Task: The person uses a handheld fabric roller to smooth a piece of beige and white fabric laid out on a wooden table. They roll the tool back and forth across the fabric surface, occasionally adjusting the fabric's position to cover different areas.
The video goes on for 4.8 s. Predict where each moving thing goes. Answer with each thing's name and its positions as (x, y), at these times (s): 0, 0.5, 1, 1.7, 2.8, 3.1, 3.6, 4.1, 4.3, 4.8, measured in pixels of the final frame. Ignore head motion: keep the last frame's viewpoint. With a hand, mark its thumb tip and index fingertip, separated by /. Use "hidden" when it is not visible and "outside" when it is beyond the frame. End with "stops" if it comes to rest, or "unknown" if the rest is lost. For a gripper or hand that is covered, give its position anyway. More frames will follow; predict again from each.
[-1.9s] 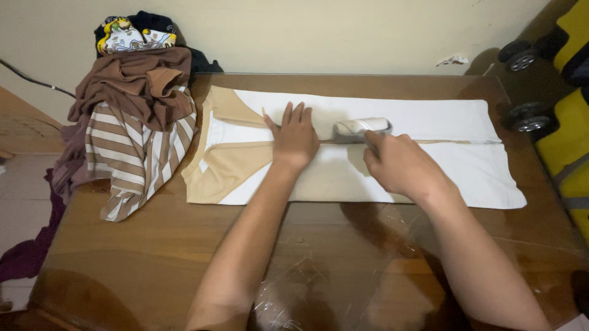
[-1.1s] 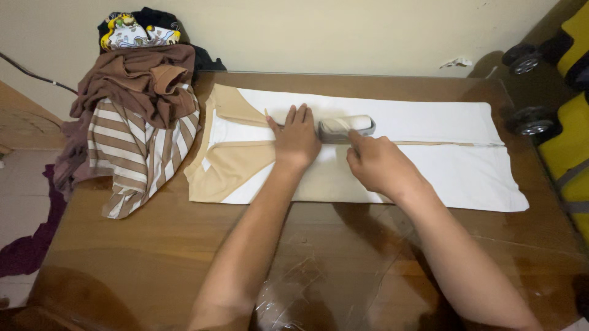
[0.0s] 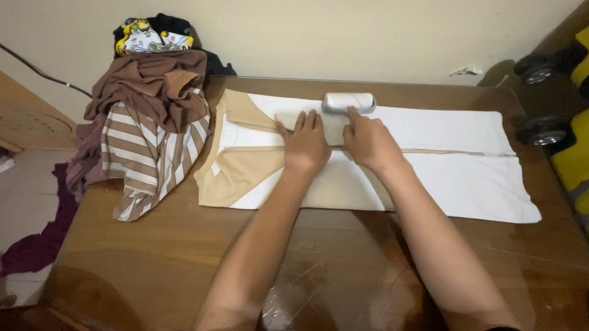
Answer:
gray lint roller with white roll: (349, 104) (349, 109) (357, 135) (358, 136) (344, 127) (324, 120) (322, 116) (321, 108) (319, 109) (323, 97)
left hand: (318, 142)/(315, 116) (319, 143)/(314, 117) (317, 135)/(318, 122) (313, 124)/(317, 114) (347, 167)/(333, 130) (323, 156)/(312, 125) (320, 149)/(311, 121) (321, 136)/(313, 124) (319, 134)/(312, 125) (322, 124)/(312, 107)
right hand: (349, 128)/(352, 109) (355, 132)/(353, 116) (369, 151)/(362, 142) (355, 159)/(358, 141) (395, 127)/(378, 112) (358, 133)/(356, 111) (353, 141)/(353, 120) stops

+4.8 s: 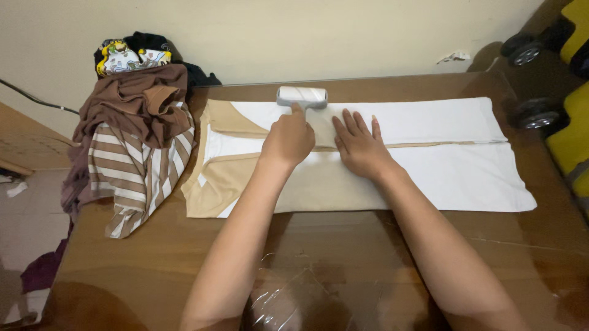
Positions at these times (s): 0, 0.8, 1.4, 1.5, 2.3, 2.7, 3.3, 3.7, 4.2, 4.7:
gray lint roller with white roll: (302, 97) (299, 130) (299, 128) (298, 132) (278, 117) (278, 108) (280, 99) (279, 103) (278, 120) (277, 127)
left hand: (304, 125)/(292, 108) (296, 157)/(293, 159) (296, 154)/(294, 150) (295, 154)/(287, 151) (277, 140)/(269, 133) (281, 134)/(268, 121) (285, 128)/(272, 112) (284, 128)/(272, 117) (282, 143)/(273, 145) (274, 150)/(265, 158)
right hand: (338, 138)/(336, 118) (338, 139)/(336, 120) (338, 139)/(335, 120) (338, 140)/(335, 120) (318, 152)/(311, 137) stops

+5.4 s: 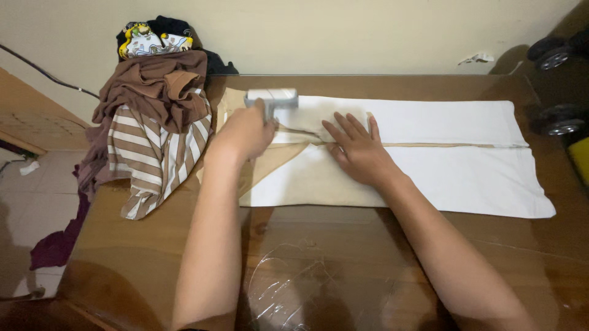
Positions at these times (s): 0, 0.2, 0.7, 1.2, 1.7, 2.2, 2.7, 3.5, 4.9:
gray lint roller with white roll: (271, 99) (273, 113) (271, 115) (273, 99) (274, 91) (273, 93) (273, 113) (245, 101) (248, 94)
left hand: (275, 120)/(262, 115) (275, 130)/(263, 139) (272, 133)/(261, 140) (274, 120)/(268, 118) (277, 115)/(266, 104) (275, 117)/(266, 111) (271, 134)/(266, 131) (249, 120)/(240, 112) (252, 119)/(240, 108)

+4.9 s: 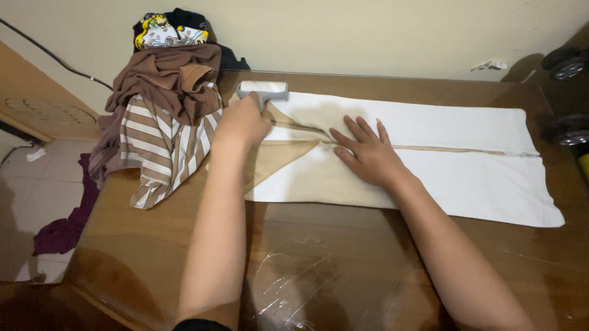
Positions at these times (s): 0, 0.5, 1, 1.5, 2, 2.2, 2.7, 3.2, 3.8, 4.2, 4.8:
gray lint roller with white roll: (262, 91) (265, 89) (268, 86) (265, 106) (265, 108) (265, 105) (267, 109) (268, 102) (264, 116) (264, 113) (244, 108)
left hand: (265, 116)/(254, 104) (268, 112)/(258, 104) (272, 109)/(261, 100) (262, 130)/(255, 120) (261, 131)/(253, 126) (263, 125)/(257, 118) (266, 130)/(258, 124) (268, 121)/(261, 113) (255, 135)/(253, 128) (256, 131)/(252, 124) (235, 129)/(235, 115)
right hand: (337, 150)/(332, 131) (337, 149)/(332, 131) (338, 150)/(332, 131) (337, 150)/(332, 132) (337, 150)/(332, 131) (337, 149)/(332, 132) (337, 151)/(333, 131) (323, 129)/(319, 109) (304, 122)/(303, 104) stops

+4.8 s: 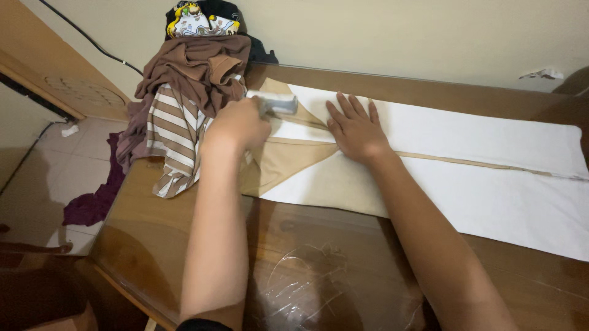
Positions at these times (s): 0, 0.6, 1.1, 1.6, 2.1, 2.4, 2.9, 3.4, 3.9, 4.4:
gray lint roller with white roll: (272, 103) (274, 79) (276, 79) (274, 83) (269, 99) (269, 105) (265, 97) (340, 77) (337, 82) (336, 82)
left hand: (262, 125)/(262, 110) (272, 104)/(263, 86) (270, 105)/(263, 86) (271, 112)/(262, 95) (262, 122)/(262, 110) (256, 127)/(252, 117) (265, 120)/(259, 112) (332, 109)/(322, 83) (333, 119)/(320, 92) (330, 123)/(318, 95)
right hand: (331, 122)/(330, 103) (332, 121)/(331, 104) (331, 122)/(329, 104) (310, 111)/(309, 92) (312, 110)/(312, 91) (313, 109)/(312, 92) (322, 108)/(316, 92) (412, 147)/(411, 125) (445, 160)/(447, 137) (446, 158)/(455, 132)

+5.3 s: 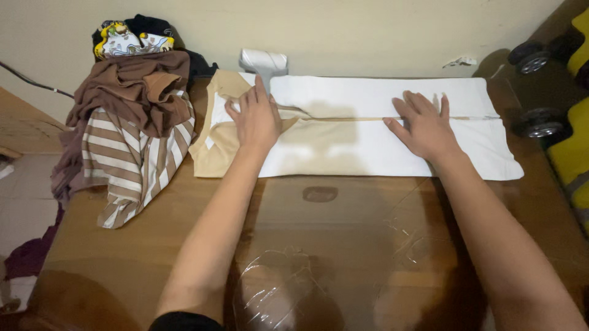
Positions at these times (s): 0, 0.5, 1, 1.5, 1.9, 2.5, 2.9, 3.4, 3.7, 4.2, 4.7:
gray lint roller with white roll: (263, 64) (299, 95) (265, 122) (222, 155) (225, 156) (239, 158) (255, 160) (268, 163) (281, 162) (281, 165) (291, 165)
beige and white folded shirt: (352, 125) (344, 134) stops
left hand: (273, 101)/(256, 75) (312, 166)/(303, 136) (218, 128)/(218, 110) (195, 116)/(204, 107) (201, 124)/(216, 115) (229, 137)/(229, 125) (227, 136)/(227, 132) (237, 140)/(234, 128) (257, 151)/(258, 137) (258, 151)/(260, 139) (259, 154)/(260, 143)
right hand: (389, 122)/(397, 102) (305, 131)/(307, 130) (290, 129)/(291, 132) (242, 147)/(252, 149) (243, 149)/(256, 148) (262, 152)/(268, 149) (272, 150)/(277, 151) (289, 155)/(300, 161) (302, 154)/(311, 159) (302, 157)/(311, 161) (317, 163)/(321, 158)

